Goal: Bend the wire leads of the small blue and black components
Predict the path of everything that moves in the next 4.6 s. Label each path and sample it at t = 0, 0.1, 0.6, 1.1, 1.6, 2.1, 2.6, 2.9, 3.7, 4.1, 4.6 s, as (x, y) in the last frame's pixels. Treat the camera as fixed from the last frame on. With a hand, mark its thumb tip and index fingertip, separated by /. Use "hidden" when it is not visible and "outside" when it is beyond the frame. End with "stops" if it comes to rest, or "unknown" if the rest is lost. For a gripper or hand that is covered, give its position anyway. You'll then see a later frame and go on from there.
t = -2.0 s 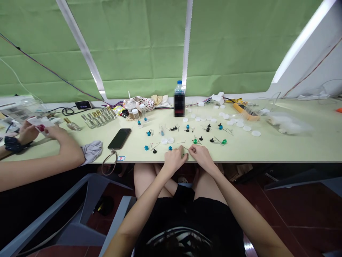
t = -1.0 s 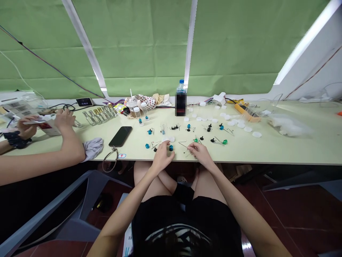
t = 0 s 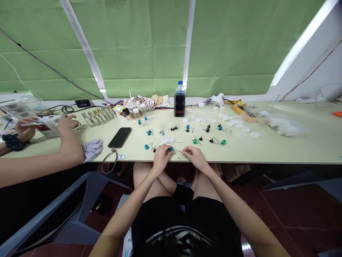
black wire lead with green tip: (179, 151) (179, 150) (179, 150) (180, 150) (181, 151) (180, 149) (188, 152) (187, 151) (200, 158) (183, 151) (184, 145)
right hand: (183, 152)/(183, 154) (183, 152)/(182, 154) (183, 151)/(183, 154) (184, 151)/(182, 154) (185, 150)/(183, 153) (186, 148)/(185, 152) (187, 150)/(187, 153) (188, 151)/(188, 156) (198, 165)/(201, 174) (189, 153)/(188, 158) (187, 146)/(188, 147)

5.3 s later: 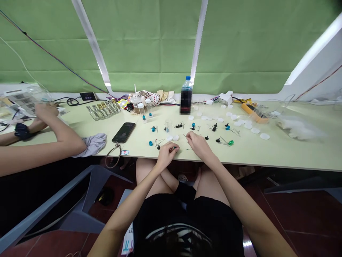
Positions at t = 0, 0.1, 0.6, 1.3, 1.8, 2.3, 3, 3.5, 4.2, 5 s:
black wire lead with green tip: (185, 136) (186, 137) (188, 140) (191, 144) (189, 143) (201, 139) (204, 136) (200, 139) (199, 140) (197, 140)
thin bent wire lead: (185, 142) (184, 143) (185, 148) (185, 149) (185, 146) (194, 145) (189, 141) stops
left hand: (178, 148)/(180, 149) (178, 147)/(180, 148) (180, 147)/(181, 147) (179, 148)/(182, 149) (179, 147)/(181, 144) (187, 150)/(188, 145) (178, 137)/(180, 139) (172, 139)/(176, 140) stops
right hand: (189, 140)/(186, 139) (188, 144)/(187, 144) (188, 149)/(186, 151) (187, 151)/(185, 153) (187, 148)/(187, 150) (202, 141)/(201, 142) (205, 139)/(204, 141) (201, 141)/(200, 143) (199, 142)/(199, 144) (198, 142)/(197, 144)

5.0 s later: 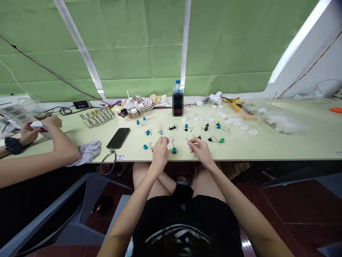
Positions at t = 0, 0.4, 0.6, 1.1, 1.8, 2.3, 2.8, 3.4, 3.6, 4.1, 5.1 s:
black wire lead with green tip: (188, 141) (187, 141) (187, 141) (186, 141) (185, 142) (185, 142) (183, 144) (180, 150) (180, 150) (180, 152) (179, 157)
thin bent wire lead: (173, 141) (173, 141) (173, 141) (173, 141) (173, 143) (174, 144) (173, 141) (175, 138) (175, 139) (176, 143) (174, 151)
left hand: (165, 143)/(169, 143) (166, 143)/(170, 143) (167, 144)/(170, 144) (168, 145)/(173, 143) (176, 152)/(178, 151) (176, 155)/(174, 152) (173, 151)/(176, 146) (176, 152)/(177, 146) (176, 152)/(177, 147) (176, 153)/(178, 148) (177, 156)/(179, 159)
right hand: (189, 143)/(189, 144) (189, 143)/(189, 145) (188, 143)/(189, 145) (187, 144)/(187, 146) (187, 144)/(187, 146) (187, 144)/(187, 146) (186, 146)/(185, 147) (185, 152)/(182, 155) (185, 153)/(182, 156) (186, 155)/(182, 155) (183, 158)/(181, 162)

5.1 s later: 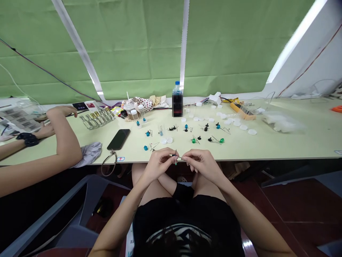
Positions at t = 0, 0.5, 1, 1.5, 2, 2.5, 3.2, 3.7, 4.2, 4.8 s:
thin bent wire lead: (176, 153) (165, 144) (173, 151) (167, 148) (170, 150) (170, 151) (177, 146) (175, 145) (178, 153) (185, 151)
left hand: (178, 157)/(180, 160) (173, 151)/(173, 154) (178, 157)/(179, 160) (176, 156)/(175, 158) (177, 161)/(177, 158) (176, 160)/(176, 157) (178, 161)/(176, 156) (178, 161)/(177, 156) (178, 159)/(180, 159) (183, 167)/(179, 161)
right hand: (183, 158)/(182, 162) (185, 159)/(179, 154) (187, 157)/(189, 165) (186, 161)/(178, 155) (188, 164)/(180, 161) (188, 163)/(181, 160) (182, 158)/(180, 164) (182, 156)/(180, 161) (183, 158)/(181, 162) (183, 158)/(183, 164)

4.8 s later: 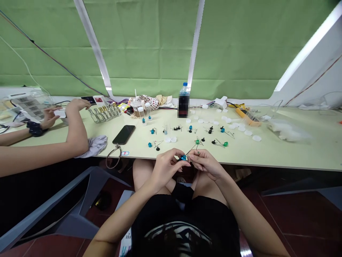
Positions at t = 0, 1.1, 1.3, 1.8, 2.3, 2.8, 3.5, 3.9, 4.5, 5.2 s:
thin bent wire lead: (192, 148) (180, 149) (175, 144) (179, 149) (181, 162) (176, 148) (174, 158) (173, 156) (176, 147) (173, 156)
left hand: (189, 163)/(185, 158) (187, 156)/(186, 157) (184, 154)/(183, 154) (187, 158)/(186, 157) (185, 157)/(188, 157) stops
right hand: (189, 155)/(189, 162) (190, 160)/(188, 156) (197, 159)/(191, 154) (197, 157)/(197, 164) (193, 154)/(195, 163) (196, 153)/(192, 154) (193, 154)/(193, 165) (199, 159)/(190, 156) (198, 160)/(189, 157) (195, 155)/(188, 157)

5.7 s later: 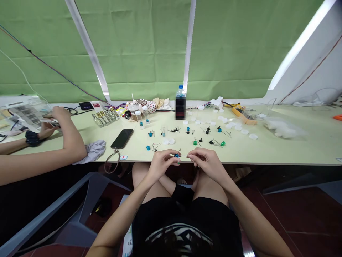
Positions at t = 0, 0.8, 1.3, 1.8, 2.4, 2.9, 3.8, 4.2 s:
small blue and black component: (177, 156) (175, 158) (173, 156) (172, 156) (173, 158) (172, 157) (171, 155) (171, 158)
thin bent wire lead: (179, 151) (172, 146) (174, 161) (171, 147) (168, 147) (171, 149) (169, 150) (167, 148)

